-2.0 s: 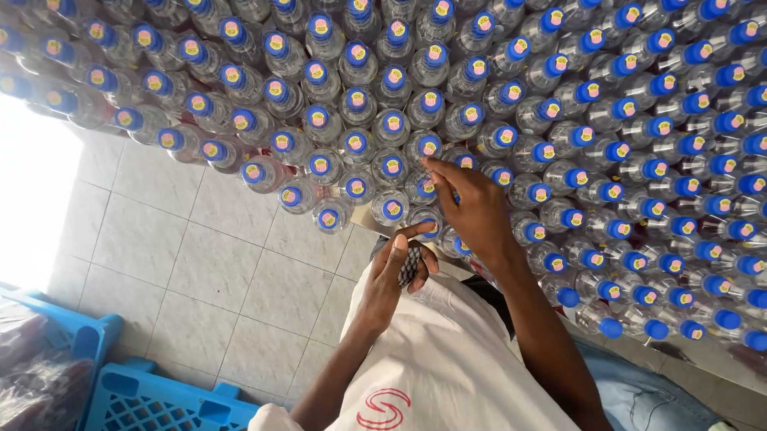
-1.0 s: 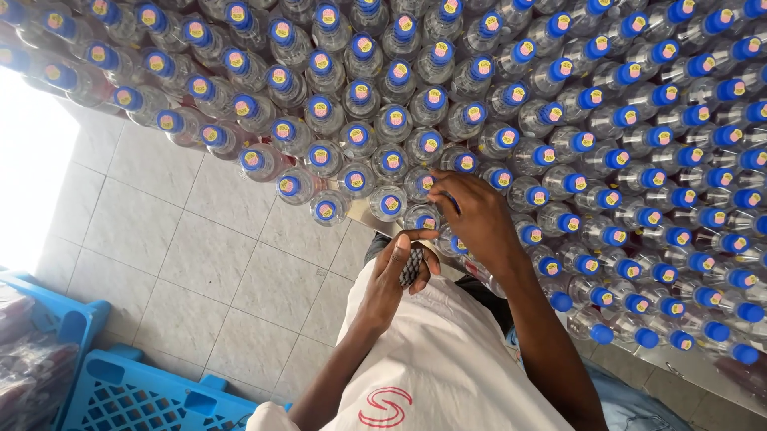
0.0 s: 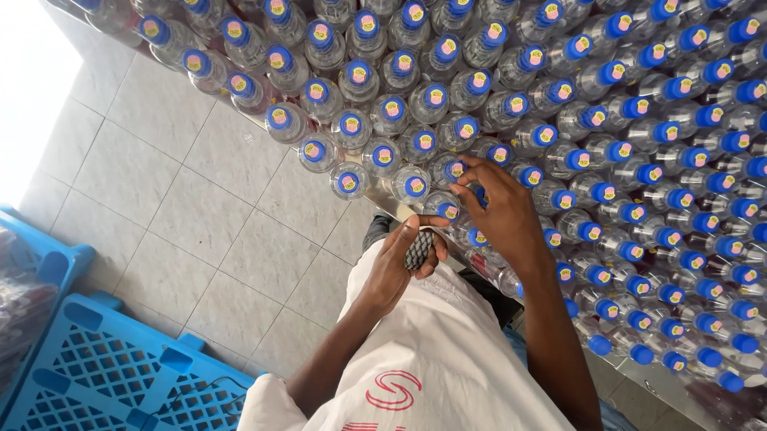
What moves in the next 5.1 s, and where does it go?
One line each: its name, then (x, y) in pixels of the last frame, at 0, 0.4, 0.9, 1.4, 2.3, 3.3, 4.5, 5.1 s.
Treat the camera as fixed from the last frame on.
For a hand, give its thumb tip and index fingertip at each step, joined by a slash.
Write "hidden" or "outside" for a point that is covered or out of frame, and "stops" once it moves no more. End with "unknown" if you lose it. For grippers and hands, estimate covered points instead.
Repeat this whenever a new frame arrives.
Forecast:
stack of patterned plastic seal sleeves: (418, 249) (421, 247) (424, 248) (425, 250) (421, 247) (396, 241) (374, 218) (388, 224)
left hand: (414, 219)/(447, 220) (418, 216)/(450, 217) (420, 218)/(451, 219) (423, 219)/(453, 220) (403, 211)/(447, 207) (381, 210)/(418, 201) (394, 205)/(389, 177) (411, 212)/(403, 177)
right hand: (455, 188)/(461, 185) (456, 184)/(458, 181) (452, 186)/(450, 168) (451, 182)/(445, 168) (444, 217)/(444, 198) (418, 181)/(409, 171) (407, 171)/(398, 164) (415, 182)/(410, 175)

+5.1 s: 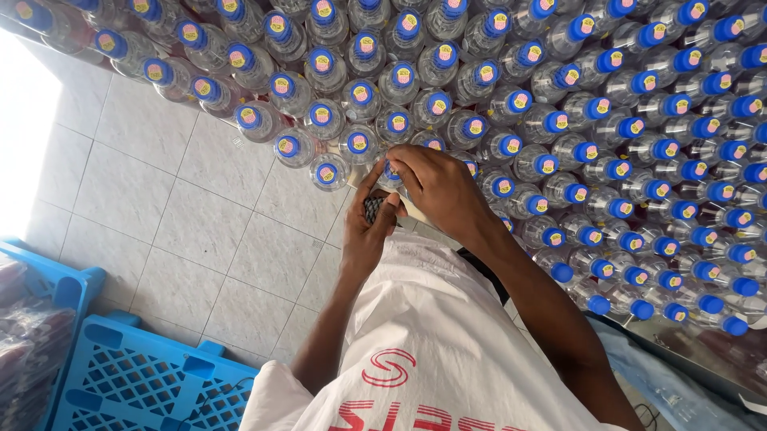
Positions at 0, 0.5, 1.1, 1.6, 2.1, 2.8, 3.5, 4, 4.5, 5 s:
stack of patterned plastic seal sleeves: (373, 210) (372, 207) hidden hidden (400, 239) (525, 307) (504, 304) (445, 254) (466, 245) (442, 228)
clear patterned seal sleeve: hidden hidden hidden hidden hidden hidden hidden (519, 203) (492, 244) (533, 139)
left hand: (393, 195)/(382, 161) (390, 195)/(381, 164) (363, 194)/(361, 200) unknown
right hand: (393, 164)/(387, 157) (391, 177)/(385, 160) (371, 185)/(365, 166) (482, 269)/(473, 242) unknown

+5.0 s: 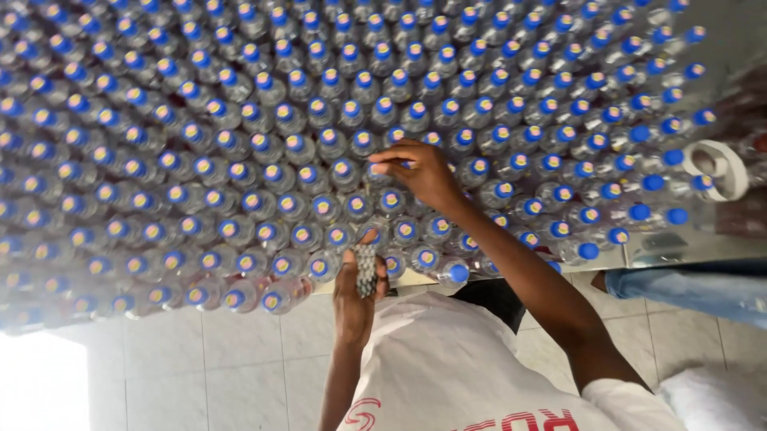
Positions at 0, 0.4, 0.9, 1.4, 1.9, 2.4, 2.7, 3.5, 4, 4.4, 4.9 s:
stack of patterned plastic seal sleeves: (366, 271) (368, 270) (366, 267) (367, 267) (365, 265) (368, 266) (369, 267) (390, 268) (407, 270) (401, 273) (376, 278)
clear patterned seal sleeve: (379, 175) (366, 164) (374, 170) (374, 170) (373, 171) (372, 174) (374, 176) (370, 173) (370, 173) (370, 173) hidden
clear patterned seal sleeve: hidden hidden hidden hidden hidden hidden hidden hidden hidden (400, 245) (378, 196)
left hand: (349, 255)/(373, 235) (347, 255)/(377, 238) (348, 252)/(376, 237) (349, 251)/(377, 235) (349, 248)/(378, 234) (350, 249)/(381, 237) (352, 250)/(380, 238) (376, 246)/(408, 239) (403, 255)/(424, 246) (393, 255)/(416, 252) (363, 263)/(388, 255)
right hand: (376, 168)/(372, 156) (361, 150)/(355, 143) (381, 175)/(376, 169) (381, 179)/(363, 160) (380, 183)/(363, 166) (377, 185)/(364, 167) (376, 183)/(366, 171) (395, 255)/(384, 224) (411, 257)/(401, 239) (410, 243)/(402, 224) (380, 185)/(368, 183)

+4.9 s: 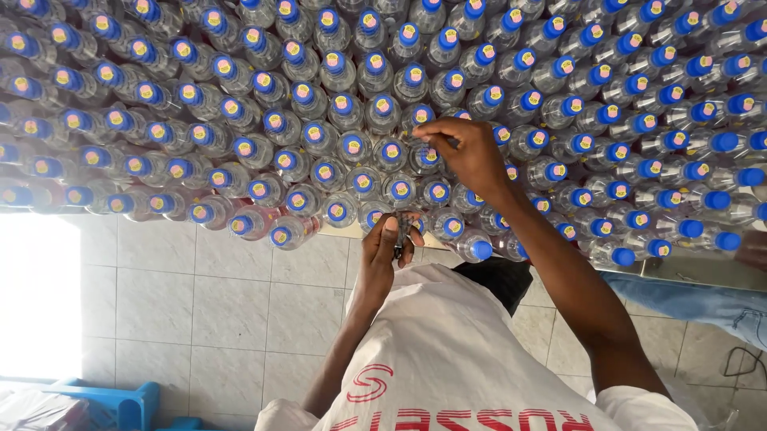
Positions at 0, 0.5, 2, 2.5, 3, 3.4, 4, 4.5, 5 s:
stack of patterned plastic seal sleeves: (400, 238) (405, 233) (420, 241) (418, 251) (372, 250) (370, 235) (382, 226) (387, 227) (389, 227)
left hand: (391, 220)/(418, 216) (395, 215)/(423, 211) (415, 222)/(443, 222) (418, 233)/(439, 234) (372, 230)/(389, 215) (376, 222)/(374, 192) (393, 215)/(379, 182) (397, 219)/(377, 184) (402, 218)/(385, 185)
right hand: (428, 136)/(415, 130) (435, 164)/(434, 154) (429, 246)/(422, 209) (422, 237)/(416, 213) (389, 184)/(380, 167) (397, 181)/(380, 171) (396, 184)/(380, 171) (397, 181)/(387, 167) (404, 188)/(400, 173)

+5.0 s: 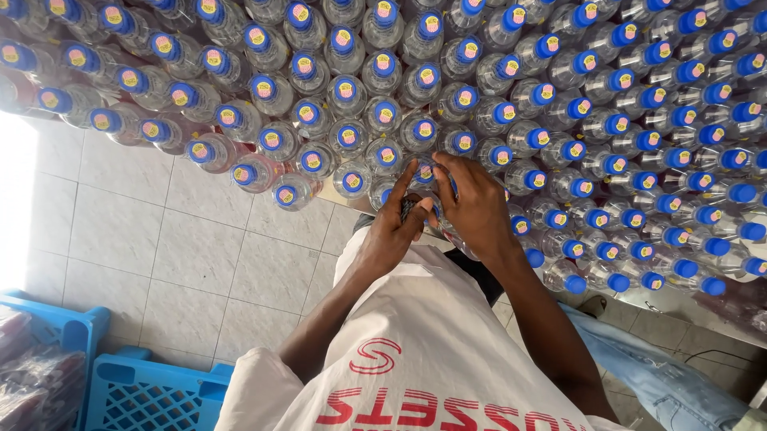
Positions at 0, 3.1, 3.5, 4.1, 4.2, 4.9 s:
stack of patterned plastic seal sleeves: (407, 208) (480, 243) (437, 245) (365, 249) (351, 247) (359, 227)
clear patterned seal sleeve: hidden hidden hidden (421, 207) (411, 200) (379, 188)
right hand: (433, 171)/(433, 154) (464, 254)/(469, 217) (469, 242)/(470, 215) (424, 202)/(425, 183) (413, 192)/(408, 177) (388, 178)/(379, 175)

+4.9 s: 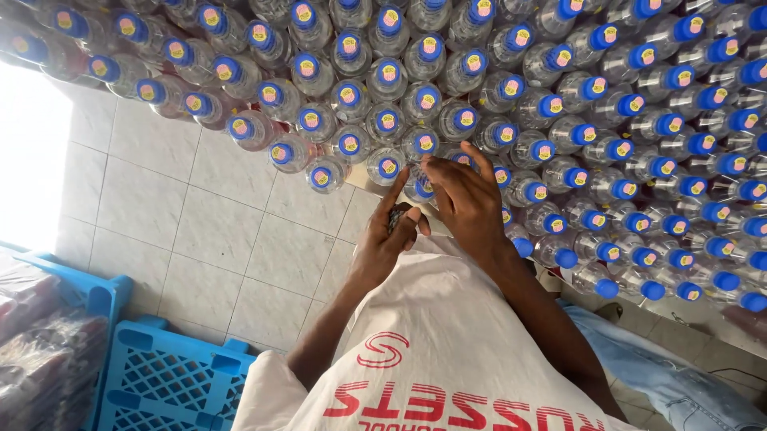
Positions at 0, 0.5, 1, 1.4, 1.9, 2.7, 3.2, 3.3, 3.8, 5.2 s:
stack of patterned plastic seal sleeves: (395, 219) (401, 218) (398, 214) (399, 214) (399, 233) (400, 209) (451, 225) (462, 228) (521, 245) (466, 212)
clear patterned seal sleeve: hidden hidden hidden hidden hidden hidden hidden hidden (540, 232) (601, 64)
left hand: (414, 212)/(407, 171) (418, 211)/(413, 172) (416, 209)/(416, 176) (416, 209)/(416, 174) (422, 223)/(415, 195) (417, 197)/(413, 169) (479, 229)/(485, 191) (504, 234)/(511, 197) (537, 219)/(556, 210) (468, 182)/(496, 177)
right hand: (431, 172)/(422, 168) (428, 182)/(425, 177) (420, 200)/(431, 198) (425, 194)/(428, 188) (442, 210)/(443, 188) (455, 208)/(451, 202) (485, 255)/(495, 229) (501, 248)/(512, 230) (552, 232)/(560, 209) (617, 46)/(612, 45)

